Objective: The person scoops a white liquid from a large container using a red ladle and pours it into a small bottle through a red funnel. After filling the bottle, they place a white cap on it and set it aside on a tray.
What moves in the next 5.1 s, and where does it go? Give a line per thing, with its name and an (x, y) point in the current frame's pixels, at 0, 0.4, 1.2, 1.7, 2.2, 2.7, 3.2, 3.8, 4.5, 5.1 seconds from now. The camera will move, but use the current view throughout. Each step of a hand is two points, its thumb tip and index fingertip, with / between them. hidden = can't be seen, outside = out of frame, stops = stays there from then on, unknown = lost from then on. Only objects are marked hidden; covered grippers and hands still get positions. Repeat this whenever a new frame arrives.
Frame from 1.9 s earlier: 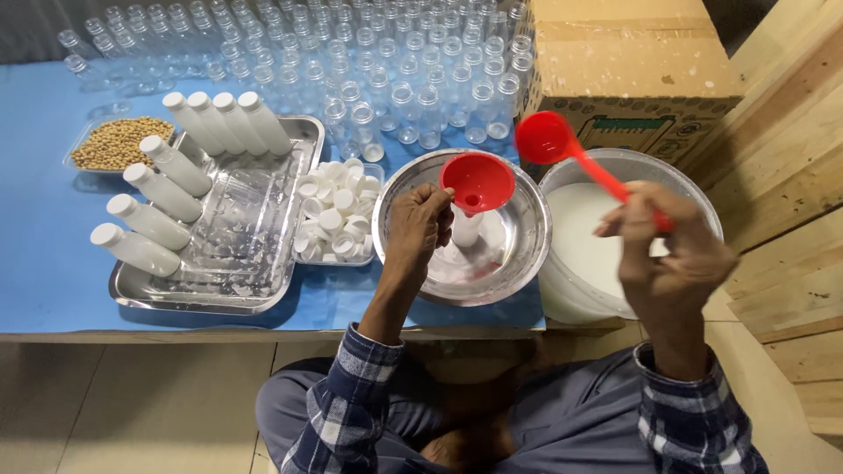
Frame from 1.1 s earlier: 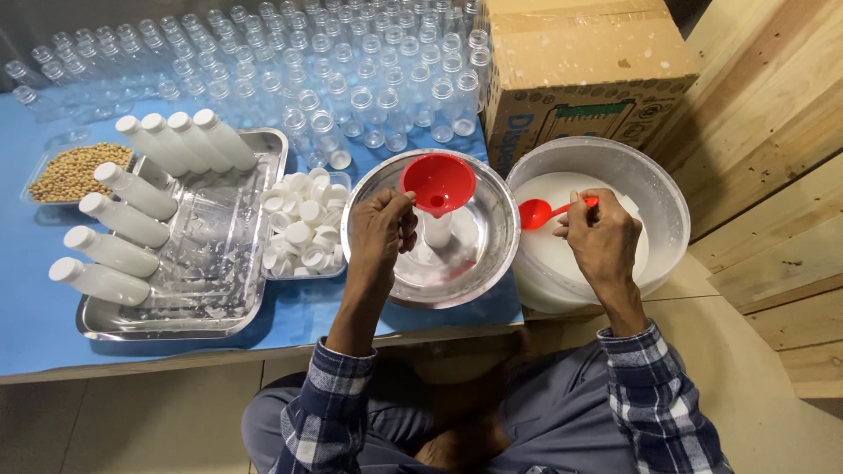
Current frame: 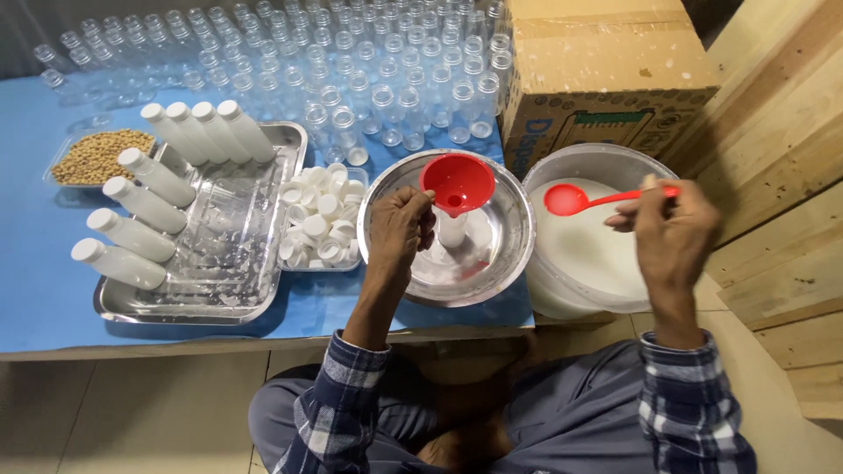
red ladle: (593, 201) (554, 156) (583, 186) (565, 218) (564, 217) (598, 176) (486, 196) (585, 209) (568, 218) (568, 220)
right hand: (651, 178)/(640, 190) (637, 127)/(620, 142) (635, 183)/(624, 182) (592, 203)/(586, 209) (595, 205)/(588, 209) (677, 147)/(654, 163) (500, 217)/(499, 201) (622, 192)/(618, 198) (594, 204)/(590, 211) (594, 204)/(589, 210)

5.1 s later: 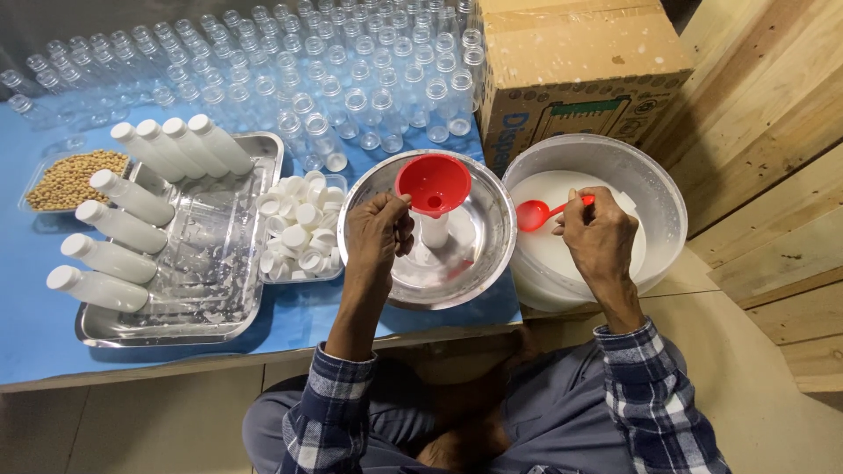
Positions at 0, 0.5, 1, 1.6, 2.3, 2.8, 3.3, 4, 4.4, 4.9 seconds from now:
red ladle: (549, 212) (567, 170) (433, 201) (555, 200) (550, 209) (552, 205) (497, 156) (505, 158) (535, 181) (443, 208)
right hand: (574, 195)/(570, 200) (650, 135)/(630, 149) (481, 213)/(479, 197) (592, 179)/(586, 186) (573, 194)/(569, 200) (597, 185)/(589, 194) (596, 115)/(582, 130) (578, 180)/(573, 168) (603, 197)/(596, 186) (500, 247)/(497, 229)

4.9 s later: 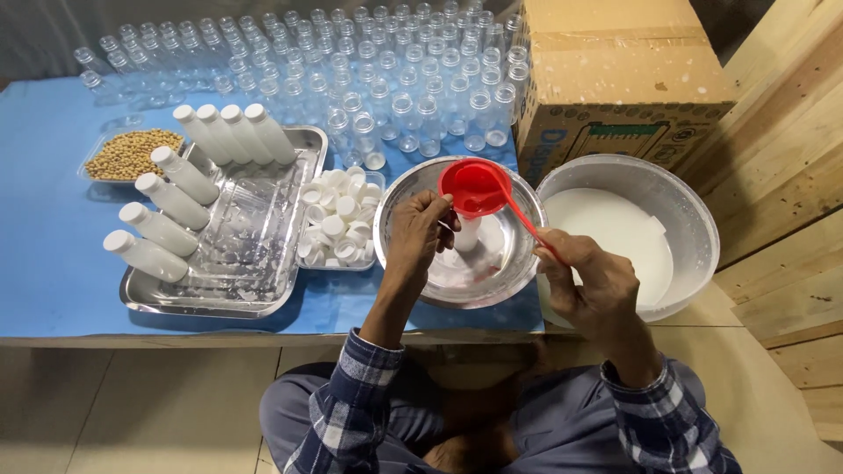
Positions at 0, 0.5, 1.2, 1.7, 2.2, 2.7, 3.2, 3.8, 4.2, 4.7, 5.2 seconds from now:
red ladle: (507, 201) (511, 183) (470, 191) (481, 215) (459, 222) stops
red funnel: (472, 191) (473, 165) (442, 189) (441, 209) (433, 210) stops
left hand: (449, 196)/(451, 213) (447, 175)/(453, 196) (436, 190)/(428, 197) (437, 209)/(427, 212) (354, 222)/(322, 201) (334, 238)/(309, 212) (325, 247)/(315, 215) (336, 237)/(330, 218) (340, 232)/(330, 219) (341, 228)/(326, 214) (333, 233)/(323, 217)
right hand: (541, 251)/(540, 234) (561, 229)/(561, 216) (516, 205)/(525, 199) (519, 218)/(526, 211) (431, 227)/(438, 237) (353, 240)/(322, 220) (342, 237)/(332, 230) (353, 236)/(353, 230) (367, 245)/(358, 236) (362, 259)/(357, 245) (364, 251)/(363, 240)

